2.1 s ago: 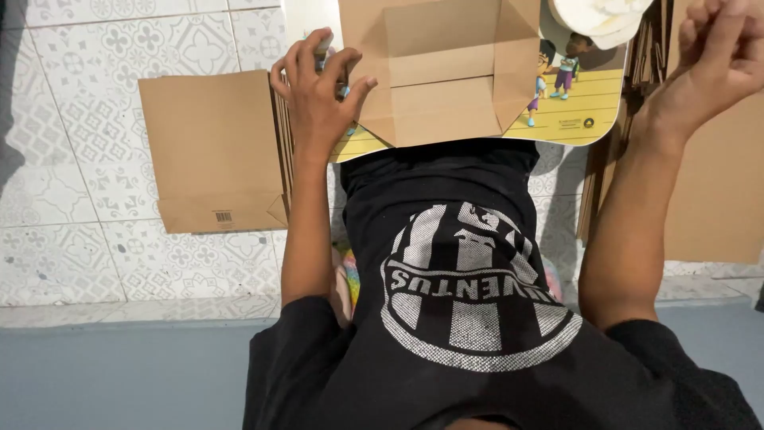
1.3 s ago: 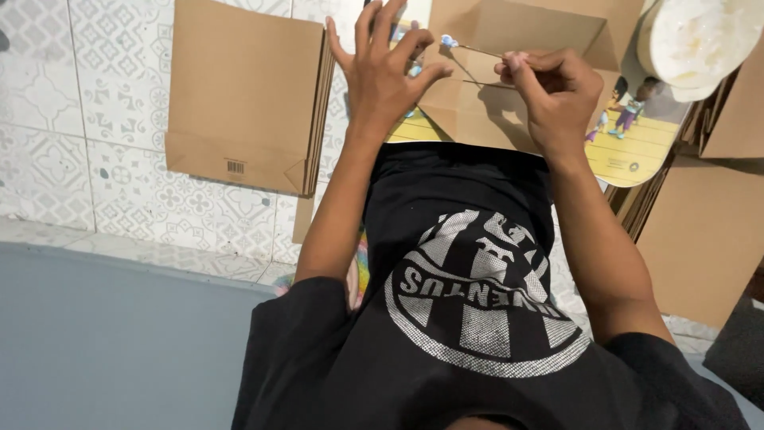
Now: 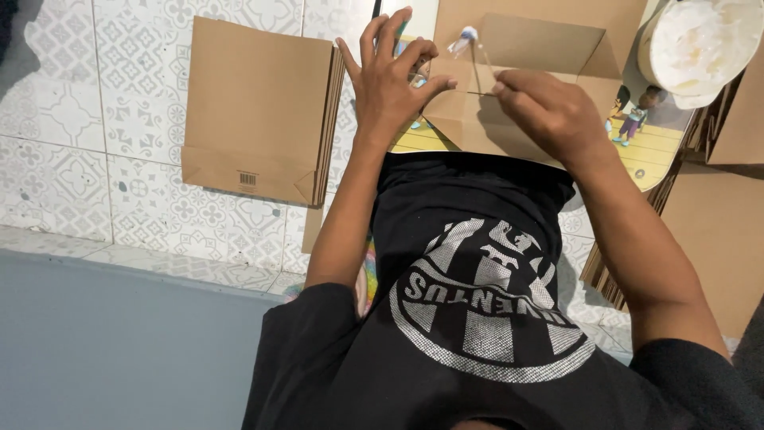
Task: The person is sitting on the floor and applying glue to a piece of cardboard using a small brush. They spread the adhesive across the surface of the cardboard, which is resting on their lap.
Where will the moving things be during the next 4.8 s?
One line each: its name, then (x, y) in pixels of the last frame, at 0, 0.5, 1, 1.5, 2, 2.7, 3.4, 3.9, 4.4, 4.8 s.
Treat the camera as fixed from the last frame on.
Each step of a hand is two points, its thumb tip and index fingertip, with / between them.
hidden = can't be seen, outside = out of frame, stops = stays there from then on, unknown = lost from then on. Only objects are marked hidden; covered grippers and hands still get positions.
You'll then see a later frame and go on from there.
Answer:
thin wooden glue brush with blue tip: (492, 74) (484, 82) (492, 82) (489, 88) (486, 92) (486, 81) (492, 85) (502, 83) (509, 80) (495, 93)
left hand: (457, 84)/(429, 68) (456, 84)/(430, 63) (457, 82)/(430, 63) (457, 83)/(431, 63) (456, 84)/(432, 63) (456, 84)/(430, 65) (458, 85)/(422, 51) stops
right hand: (503, 93)/(505, 91) (494, 105)/(491, 100) (503, 109)/(502, 103) (496, 114)/(500, 110) (494, 111)/(497, 110) (490, 106)/(501, 102) (497, 98)/(507, 103) (506, 93)/(516, 98) (508, 88)/(520, 93) (494, 111)/(506, 108)

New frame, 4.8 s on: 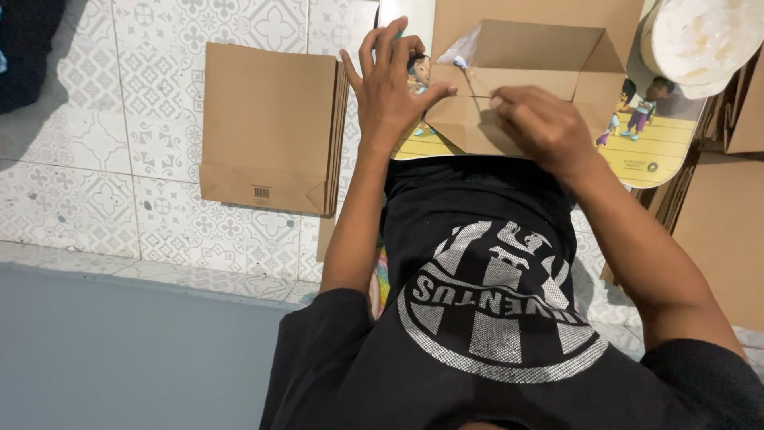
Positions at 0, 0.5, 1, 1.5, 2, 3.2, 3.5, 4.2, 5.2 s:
thin wooden glue brush with blue tip: (493, 96) (501, 87) outside (763, 73) outside (623, 102) (615, 90) (614, 99) (615, 81)
left hand: (457, 90)/(421, 60) (459, 90)/(423, 60) (459, 78)/(450, 57) (570, 139)/(581, 100) (563, 139)/(577, 99) (572, 134)/(575, 80) (573, 132)/(570, 84) (571, 132)/(571, 84) (572, 133)/(566, 89)
right hand: (493, 113)/(504, 110) (502, 95)/(512, 100) outside outside outside (622, 113)/(629, 116) (618, 97)/(620, 104) (615, 107)/(619, 110) (619, 85)/(622, 93)

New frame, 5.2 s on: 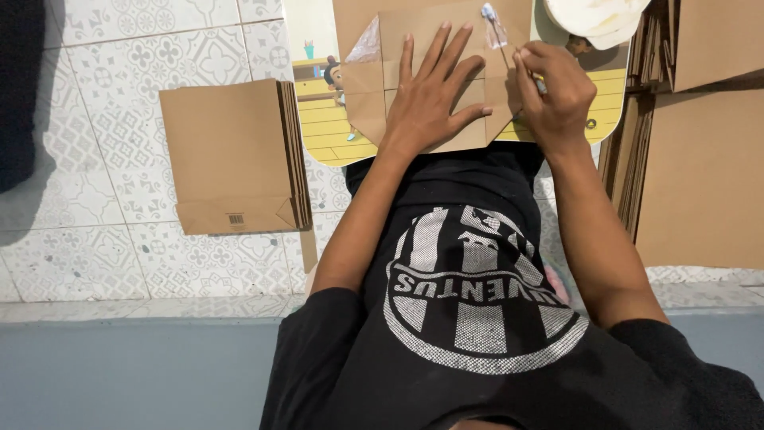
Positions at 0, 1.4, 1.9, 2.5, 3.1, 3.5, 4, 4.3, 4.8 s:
thin wooden glue brush with blue tip: (512, 50) (527, 79) (522, 48) (544, 75) (542, 81) (543, 76) (542, 74) (550, 76) (550, 86)
left hand: (495, 108)/(480, 66) (469, 22)/outside (471, 2)/outside (469, 9)/(470, 6) stops
right hand: (518, 53)/(522, 60) (530, 89)/(539, 98) (525, 57)/(533, 63) (540, 80)/(549, 84) (541, 88)/(549, 92) (546, 82)/(555, 87) (545, 75)/(553, 81) (551, 80)/(558, 88) (556, 88)/(563, 92)

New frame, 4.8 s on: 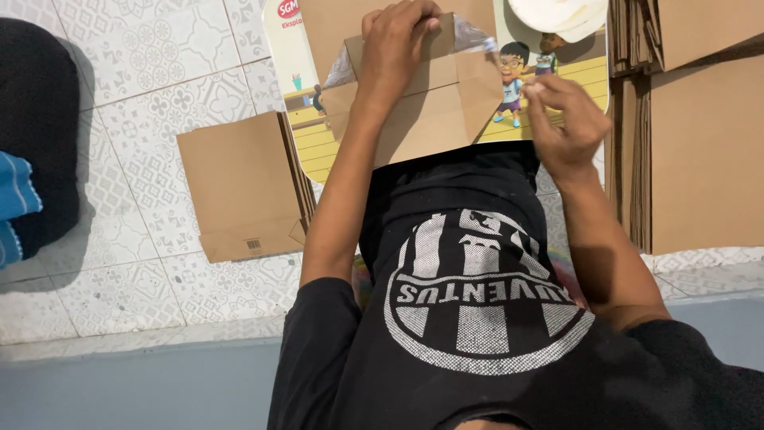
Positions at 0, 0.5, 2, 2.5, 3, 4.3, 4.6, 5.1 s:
brown paper bag with folded base flaps: (402, 62) (402, 63) (403, 69) (401, 70) (404, 71) (398, 78) (397, 74) (410, 80)
thin wooden glue brush with blue tip: (523, 84) (508, 79) (601, 2) stops
left hand: (438, 23)/(438, 24) (436, 25)/(438, 22) (355, 47)/(342, 20) (339, 113)/(316, 80) (349, 117)/(332, 90) (335, 114)/(327, 97) (337, 114)/(333, 106) (357, 39)/(366, 71)
right hand: (528, 85)/(535, 89) (510, 87)/(519, 89) (607, 2)/outside (480, 91)/(494, 52) (462, 95)/(457, 69) (447, 4)/(473, 34) (451, 8)/(479, 46) (378, 33)/(401, 63)

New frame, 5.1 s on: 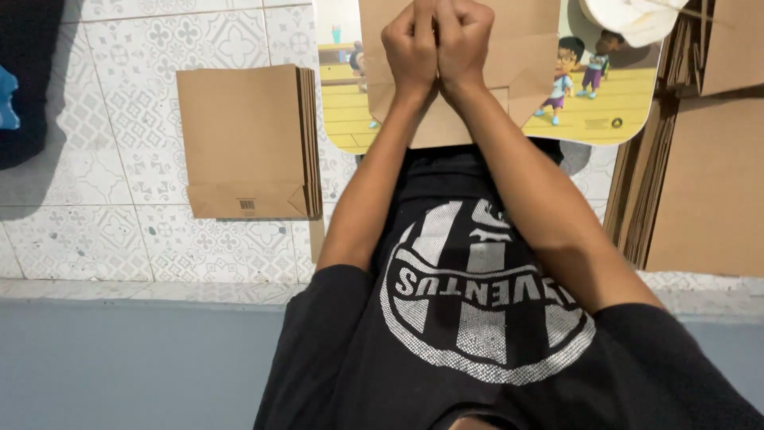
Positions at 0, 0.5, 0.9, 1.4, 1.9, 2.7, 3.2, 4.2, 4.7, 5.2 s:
brown paper bag with folded base flaps: (461, 54) (461, 48) (460, 54) (452, 59) (457, 57) (442, 42) (442, 41) (429, 36) (432, 37) (435, 45)
thin wooden glue brush with blue tip: (683, 11) hidden hidden hidden hidden hidden hidden (709, 21) (690, 33) (515, 104)
left hand: outside/(419, 34) outside/(355, 40) (417, 60)/(407, 52) (378, 59)/(373, 55) (393, 96)/(394, 71) (408, 93)/(397, 66) (418, 104)/(402, 65) (422, 100)/(399, 61) (425, 107)/(400, 60) (423, 108)/(398, 65)
right hand: outside/(456, 33) (522, 3)/(546, 28) (442, 31)/(480, 64) (474, 43)/(500, 71) (679, 59)/(643, 88) (704, 5)/(692, 43) (718, 6)/(693, 23) (740, 35)/(724, 28) (726, 52)/(714, 43) (546, 98)/(537, 98)

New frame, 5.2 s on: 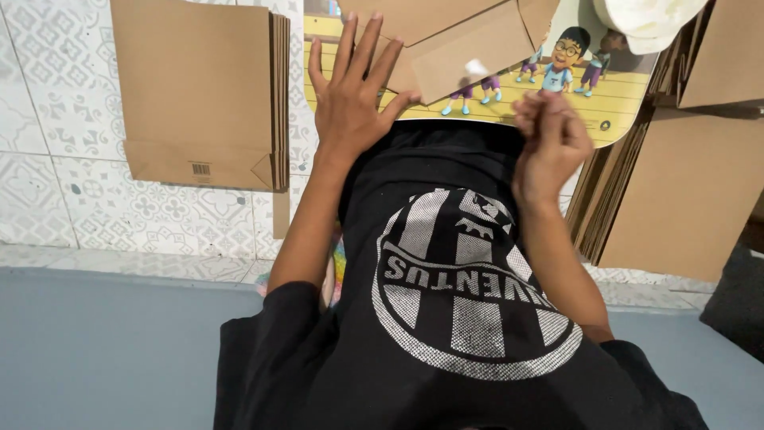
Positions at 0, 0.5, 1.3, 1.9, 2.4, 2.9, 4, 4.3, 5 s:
thin wooden glue brush with blue tip: (521, 102) (559, 80) (559, 83) (551, 83) (465, 117) (533, 83) (517, 104) (564, 80) (535, 89)
right hand: (555, 100)/(543, 98) (577, 93)/(570, 83) (578, 90)/(564, 86) (573, 85)/(553, 90) (484, 115)/(475, 117) (544, 89)/(525, 94) (537, 103)/(517, 109) (580, 85)/(563, 85) (547, 93)/(536, 92)

